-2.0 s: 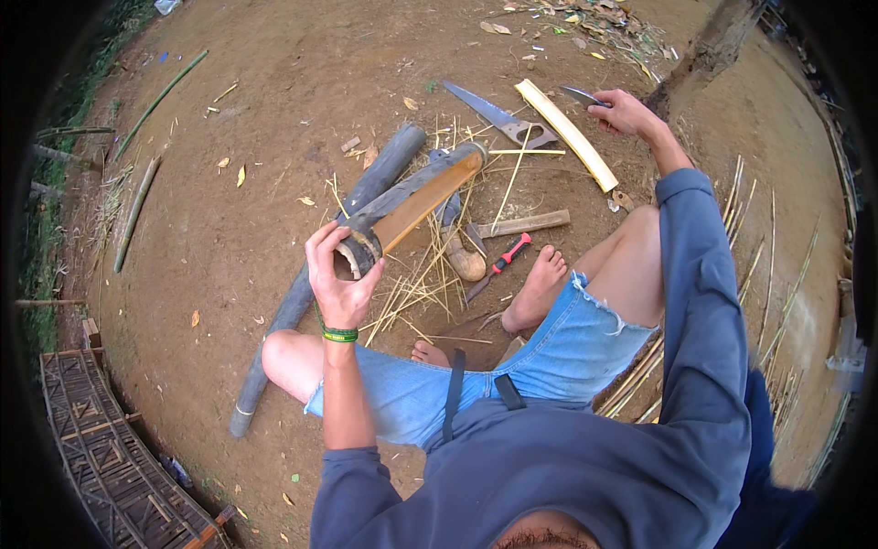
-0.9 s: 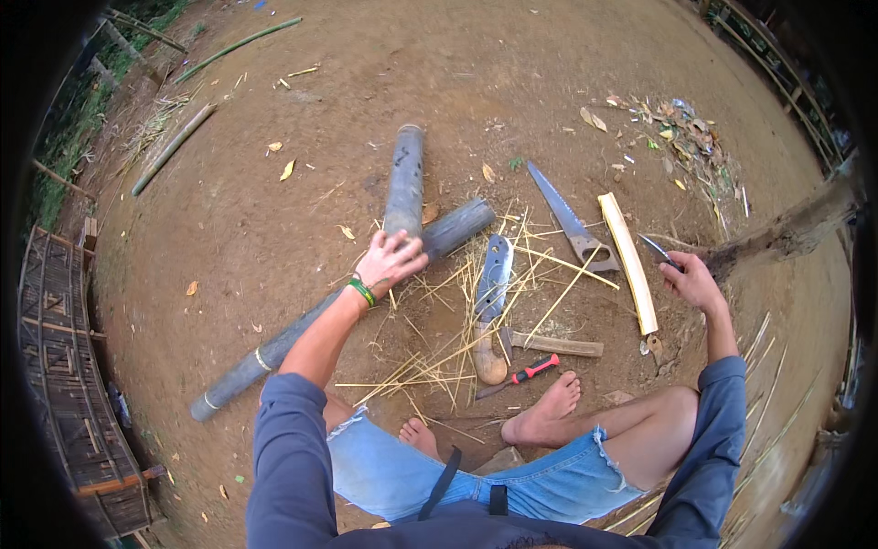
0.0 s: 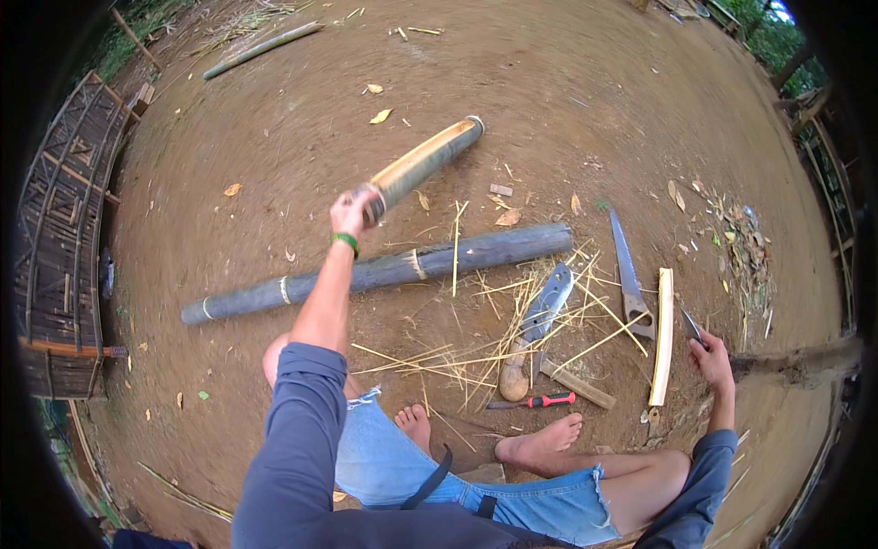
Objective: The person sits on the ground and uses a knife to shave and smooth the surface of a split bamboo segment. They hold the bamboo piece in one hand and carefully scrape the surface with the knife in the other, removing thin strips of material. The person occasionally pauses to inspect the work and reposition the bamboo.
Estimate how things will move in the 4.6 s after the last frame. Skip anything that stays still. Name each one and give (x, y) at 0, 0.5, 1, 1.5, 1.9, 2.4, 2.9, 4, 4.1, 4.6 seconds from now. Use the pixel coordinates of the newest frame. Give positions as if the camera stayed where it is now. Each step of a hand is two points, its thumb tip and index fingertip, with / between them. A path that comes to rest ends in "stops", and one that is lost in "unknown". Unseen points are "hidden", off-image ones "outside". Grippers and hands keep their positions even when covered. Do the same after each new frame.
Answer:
hollowed bamboo segment: (421, 163) (382, 184) (388, 196) stops
small black-handled knife: (694, 329) (696, 331) (678, 321) (633, 288) (517, 296) (453, 244) (446, 265) (437, 346) (442, 352) (433, 357)
left hand: (377, 194)/(364, 192) (313, 206)/(304, 193) (328, 243)/(317, 217) (305, 289)/(298, 265) (333, 328)/(330, 281) (415, 421)/(405, 367) (452, 427)/(441, 400) (444, 432)/(439, 411) (447, 429)/(441, 409) (439, 429)/(431, 409)
right hand: (691, 341)/(690, 345) (692, 341)/(691, 346) (679, 332)/(680, 328) (636, 299)/(636, 292) (522, 302)/(515, 290) (450, 262)/(452, 256) (440, 283)/(439, 274) (455, 353)/(457, 354) (461, 358)/(462, 361) (448, 363)/(448, 363)

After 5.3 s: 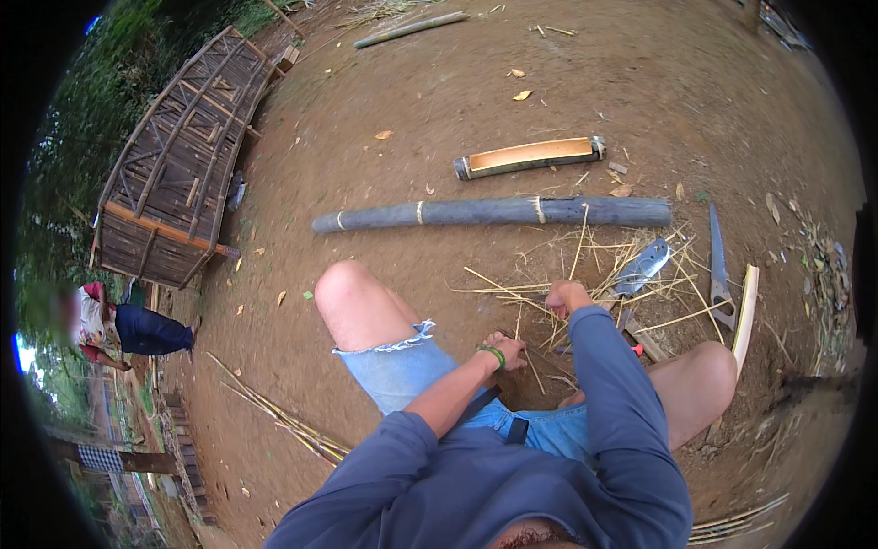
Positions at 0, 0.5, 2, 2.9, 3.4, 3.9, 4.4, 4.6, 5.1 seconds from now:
small black-handled knife: (546, 298) (548, 304) (710, 304) (697, 339) (697, 336) (699, 343) (701, 339) (707, 326) (709, 256)
long grey bamboo pole: (491, 211) (491, 211) (507, 228) (557, 232) (555, 255) (527, 262) (480, 275) (478, 268) (470, 269)
left hand: (524, 366)/(522, 349) (514, 336)/(509, 319) (494, 246)/(501, 215) (530, 252)/(537, 218) (541, 275)/(545, 243) (542, 283)/(547, 249) (506, 289)/(506, 256) (511, 291)/(513, 247) (494, 305)/(490, 258)
right hand: (552, 307)/(555, 312) (563, 317)/(564, 318) (711, 313)/(711, 307) (702, 348)/(699, 341) (706, 350)/(705, 339) (707, 354)/(706, 348) (711, 354)/(714, 347) (715, 341)/(721, 331) (718, 272)/(722, 262)

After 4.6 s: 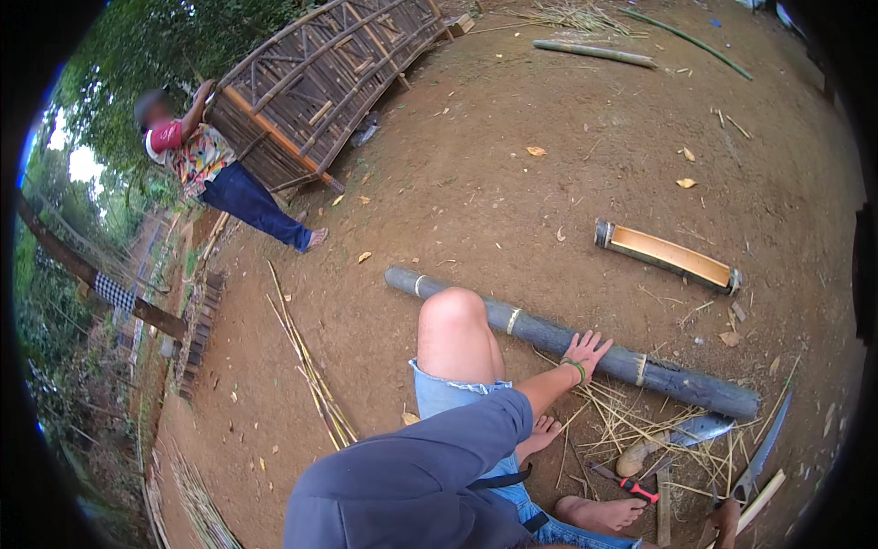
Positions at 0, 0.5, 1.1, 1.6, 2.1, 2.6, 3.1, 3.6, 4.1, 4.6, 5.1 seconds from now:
small black-handled knife: (716, 497) (754, 445) (725, 466) (719, 468) (807, 432) (704, 491) (709, 479) (701, 479) (700, 487) stops
left hand: (585, 379)/(611, 339) (563, 384)/(584, 338) (557, 390)/(577, 340) unknown
right hand: (712, 514)/(723, 508) (756, 459)/(765, 451) (726, 481)/(734, 475) (722, 480)/(728, 476) (802, 436)/(812, 427) (720, 483)/(724, 479) (719, 469)/(723, 466) (718, 463)/(722, 461) (717, 464)/(721, 463) (716, 467)/(720, 466) (716, 470)/(720, 471)

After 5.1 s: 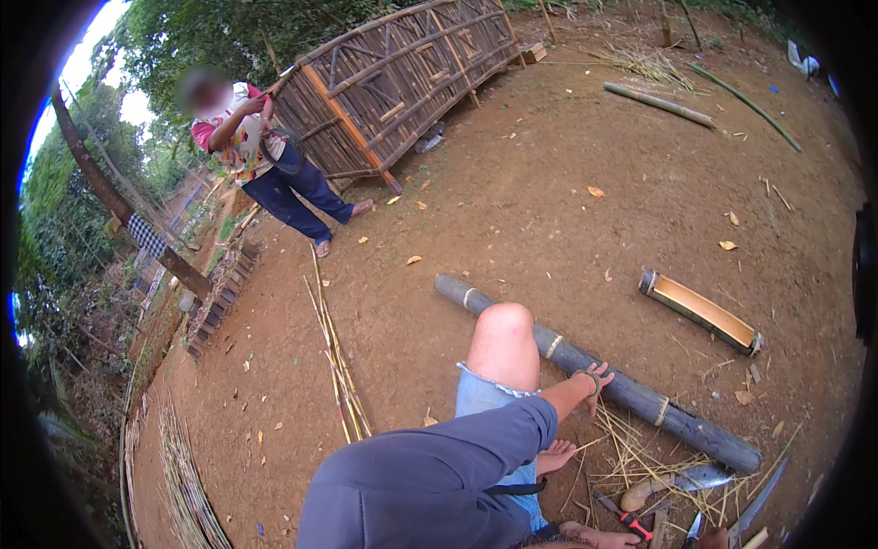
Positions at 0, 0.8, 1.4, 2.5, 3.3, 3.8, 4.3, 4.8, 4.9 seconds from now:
long grey bamboo pole: (598, 376) (598, 375) (609, 376) (612, 383) (623, 389) (631, 393) (638, 404) (613, 413) (615, 417)
right hand: (707, 524)/(710, 525) (707, 529)/(709, 531) (713, 535)/(715, 538) (707, 531)/(710, 532) (707, 531)/(710, 530) (721, 532)/(720, 533) outside/(713, 545) (713, 539)/(715, 543) (713, 542)/outside

